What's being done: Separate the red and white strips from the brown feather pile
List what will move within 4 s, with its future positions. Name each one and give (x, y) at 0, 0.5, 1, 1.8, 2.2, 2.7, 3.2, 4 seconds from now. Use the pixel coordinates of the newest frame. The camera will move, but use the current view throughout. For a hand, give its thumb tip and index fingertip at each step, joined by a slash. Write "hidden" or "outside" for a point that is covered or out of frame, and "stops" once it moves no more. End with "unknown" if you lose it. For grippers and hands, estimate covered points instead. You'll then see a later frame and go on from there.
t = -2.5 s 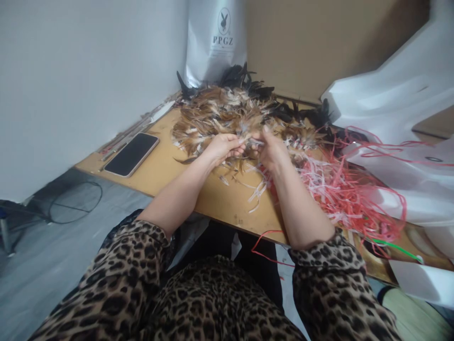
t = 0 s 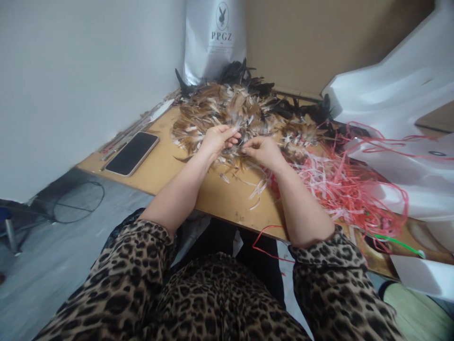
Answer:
bunch of brown feathers: (237, 117) (241, 119) (245, 127) (243, 121) (241, 121) (246, 121) (248, 123) (238, 123)
left hand: (239, 127)/(238, 132) (241, 131)/(238, 135) (244, 144)/(243, 147) (243, 136)/(240, 140) (243, 136)/(242, 139) (245, 139)/(245, 141) (248, 142)/(247, 145) (240, 132)/(238, 132)
right hand: (242, 151)/(242, 151) (244, 144)/(245, 146) (244, 147)/(247, 149) (243, 152)/(244, 152) (252, 132)/(256, 137) (246, 134)/(251, 139) (245, 134)/(251, 139) (242, 140)/(243, 139)

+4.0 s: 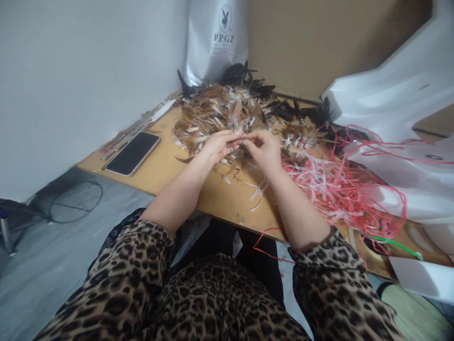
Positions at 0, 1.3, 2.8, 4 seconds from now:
bunch of brown feathers: (240, 124) (252, 124) (226, 117) (237, 130)
left hand: (242, 134)/(241, 134) (251, 143)/(251, 146) (224, 130)/(225, 132) (236, 148)/(239, 148)
right hand: (245, 141)/(245, 140) (248, 136)/(253, 141) (239, 154)/(237, 156) (245, 136)/(246, 139)

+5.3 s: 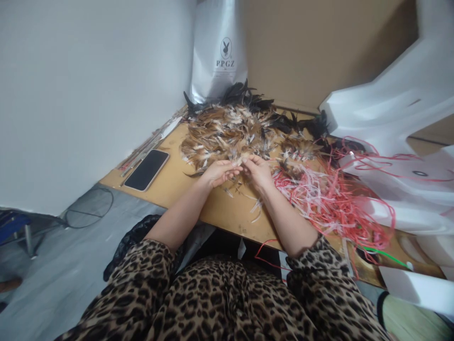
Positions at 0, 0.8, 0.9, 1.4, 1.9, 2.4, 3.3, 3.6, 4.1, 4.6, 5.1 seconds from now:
bunch of brown feathers: (240, 152) (240, 150) (240, 150) (239, 150) (214, 134) (215, 134) (226, 143) (224, 143) (229, 142) stops
left hand: (238, 164)/(240, 166) (241, 165)/(240, 169) (241, 165)/(240, 170) (241, 166)/(241, 170) (218, 146)/(219, 147) (218, 147)/(219, 147) (226, 156)/(228, 155) (225, 154)/(227, 154) (228, 155)/(231, 155) (228, 155)/(229, 155) (231, 156)/(231, 161)
right hand: (243, 159)/(245, 162) (240, 160)/(244, 164) (240, 161)/(244, 163) (240, 162)/(241, 164) (248, 159)/(246, 159) (233, 153)/(231, 146) (250, 151)/(251, 151) (247, 149)/(246, 147) (231, 149)/(233, 150) (232, 149)/(235, 151) (229, 151)/(232, 153)

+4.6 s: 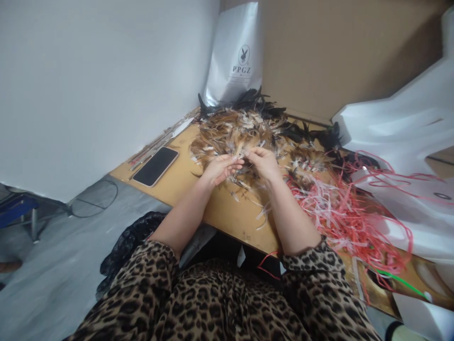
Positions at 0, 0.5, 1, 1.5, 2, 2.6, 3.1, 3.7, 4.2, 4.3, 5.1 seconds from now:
bunch of brown feathers: (240, 146) (240, 145) (237, 144) (239, 147) (242, 152) (247, 154) (243, 151) (248, 154) (249, 156) (249, 155) (244, 150)
left hand: (238, 158)/(240, 158) (242, 160)/(241, 164) (237, 156)/(237, 160) (240, 158)/(240, 161) (245, 166)/(246, 166) (246, 168)/(246, 170) (244, 165)/(244, 167) (249, 168)/(249, 170) (250, 172)/(251, 173) (247, 168)/(249, 170) (245, 163)/(246, 163)
right hand: (244, 152)/(246, 155) (241, 155)/(243, 157) (245, 178)/(246, 180) (247, 182)/(249, 183) (256, 178)/(258, 177) (258, 174)/(260, 174) (260, 167)/(263, 164) (250, 168)/(253, 169) (252, 169)/(253, 167) (253, 167)/(253, 165) (257, 171)/(258, 172)

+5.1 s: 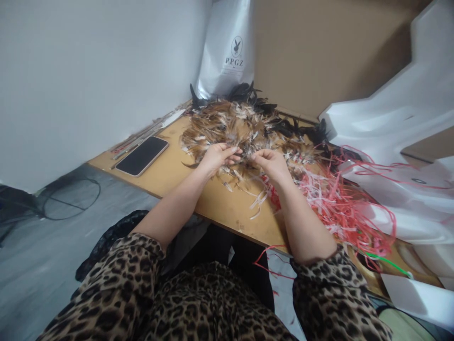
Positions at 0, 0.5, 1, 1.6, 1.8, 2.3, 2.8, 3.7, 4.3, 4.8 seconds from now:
bunch of brown feathers: (238, 135) (244, 142) (243, 141) (247, 143) (237, 137) (239, 137) (245, 140) (244, 143) (246, 145) (247, 145)
brown feather: (248, 152) (254, 146) (254, 144) hidden hidden hidden hidden hidden hidden hidden
left hand: (239, 149)/(240, 150) (245, 159)/(244, 162) (243, 155)/(243, 158) (246, 160)/(245, 164) (240, 151)/(240, 154) (240, 151)/(240, 153) (244, 158)/(243, 159) (243, 158)/(242, 162) (244, 161)/(244, 164) (247, 165)/(244, 170)
right hand: (251, 157)/(252, 159) (251, 158)/(252, 160) (249, 154)/(249, 155) (247, 155)/(249, 160) (245, 165)/(246, 165) (240, 177)/(242, 178) (250, 168)/(251, 170) (246, 157)/(249, 159) stops

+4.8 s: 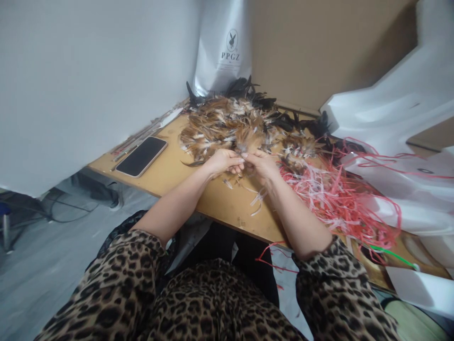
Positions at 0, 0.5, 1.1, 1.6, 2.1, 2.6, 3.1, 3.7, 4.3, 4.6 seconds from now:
bunch of brown feathers: (245, 141) (246, 143) (246, 144) (224, 126) (222, 124) (233, 131) (228, 129) (236, 134) (242, 139) (241, 138)
light tan feather: hidden hidden hidden hidden (234, 159) (247, 140) (238, 151) (240, 156) hidden hidden
left hand: (246, 161)/(243, 167) (246, 165)/(247, 168) (245, 165)/(243, 168) (230, 137)/(230, 141) (229, 137)/(229, 140) (234, 145)/(238, 145) (232, 143)/(234, 143) (236, 148)/(237, 150) (240, 153)/(243, 155) (241, 153)/(243, 156)
right hand: (243, 154)/(248, 159) (240, 156)/(248, 163) (239, 157)/(243, 160) (235, 164)/(234, 165) (238, 166)/(239, 167) (248, 154)/(249, 155) (242, 160)/(241, 162) (242, 159)/(241, 166) (245, 150)/(246, 153) (243, 151)/(245, 154)

